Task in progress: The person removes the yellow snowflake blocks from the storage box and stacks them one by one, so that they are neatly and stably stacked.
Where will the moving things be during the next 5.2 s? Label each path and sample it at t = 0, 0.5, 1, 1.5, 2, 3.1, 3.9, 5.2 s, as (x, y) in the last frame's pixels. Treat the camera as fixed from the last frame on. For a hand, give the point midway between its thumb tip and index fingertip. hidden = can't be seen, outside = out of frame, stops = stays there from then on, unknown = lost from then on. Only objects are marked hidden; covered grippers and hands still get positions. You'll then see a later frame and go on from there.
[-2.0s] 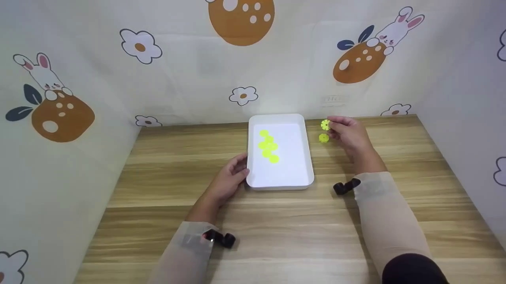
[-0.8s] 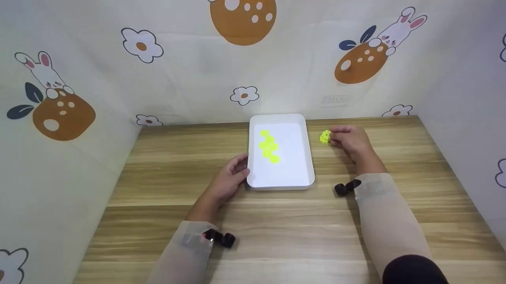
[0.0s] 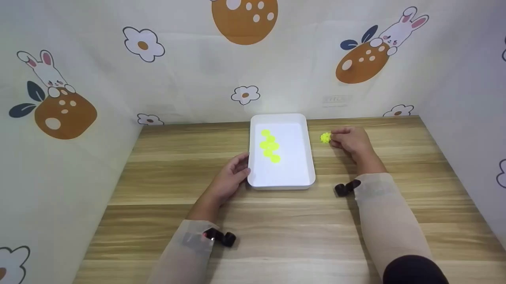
right hand: (327, 137) (328, 135) (320, 129) (307, 128) (297, 128) (270, 132) (271, 144) (272, 148)

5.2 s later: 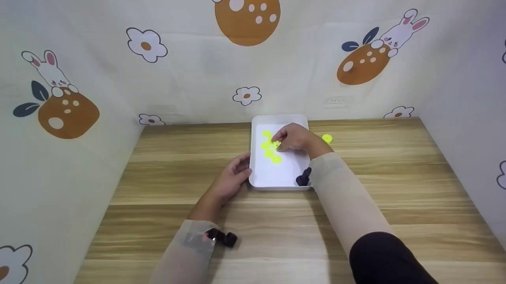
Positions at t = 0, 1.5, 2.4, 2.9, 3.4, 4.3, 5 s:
yellow snowflake block: (276, 145) (303, 123) (327, 127) (329, 132) (328, 135) stops
right hand: (273, 149) (301, 121) (327, 126) (328, 132) (328, 136) (329, 137) (316, 125)

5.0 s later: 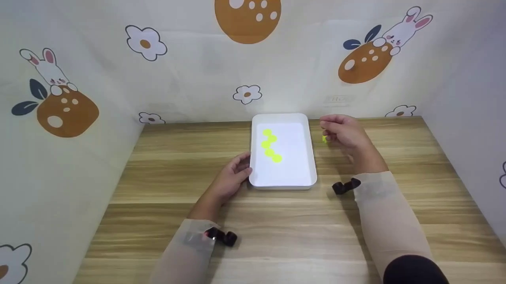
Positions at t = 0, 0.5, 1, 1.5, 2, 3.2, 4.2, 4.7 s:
yellow snowflake block: (277, 159) (277, 159) (277, 159) (277, 159) (277, 159) (276, 154) (279, 116) (311, 115)
right hand: (317, 124) (289, 122) (270, 132) (271, 148) (274, 156) (274, 156) (276, 114) (310, 114)

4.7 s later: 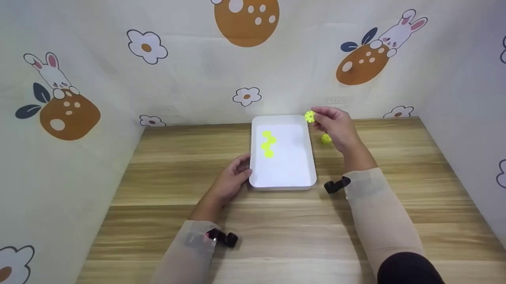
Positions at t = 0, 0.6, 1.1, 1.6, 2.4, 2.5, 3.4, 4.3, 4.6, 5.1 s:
yellow snowflake block: (310, 117) (329, 125) (329, 132) (328, 134) (328, 137) stops
right hand: (309, 115) (329, 125) (330, 131) (329, 133) (329, 135) (329, 134) (329, 134) (330, 134) (331, 129) (311, 121)

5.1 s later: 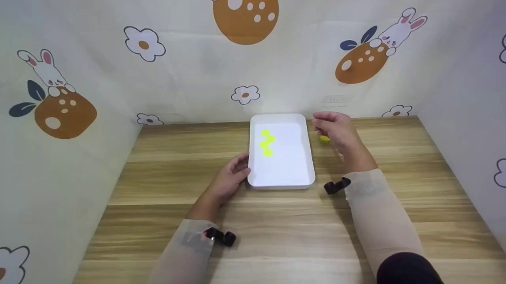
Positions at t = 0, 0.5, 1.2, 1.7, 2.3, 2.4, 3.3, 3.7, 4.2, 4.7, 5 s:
yellow snowflake block: (265, 133) (265, 133) (265, 133) (265, 133) (265, 132) (265, 132) (265, 132) (267, 126) (268, 107) (296, 109) (312, 113)
right hand: (310, 120) (277, 113) (262, 122) (263, 129) (262, 134) (262, 134) (262, 135) (263, 127) (265, 110) (294, 111) (310, 114)

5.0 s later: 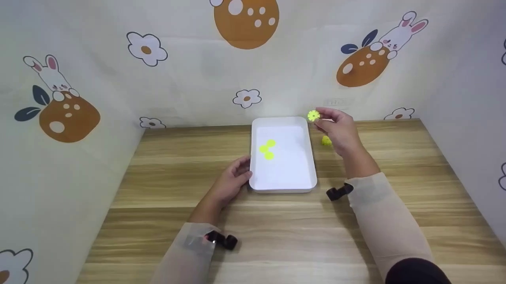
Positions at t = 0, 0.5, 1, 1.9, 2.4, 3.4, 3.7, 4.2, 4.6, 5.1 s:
yellow snowflake block: (313, 116) (330, 128) (331, 133) (329, 138) stops
right hand: (311, 118) (329, 129) (331, 135) (330, 136) (330, 136) (325, 126) (304, 121) (276, 123) (265, 126) (267, 133)

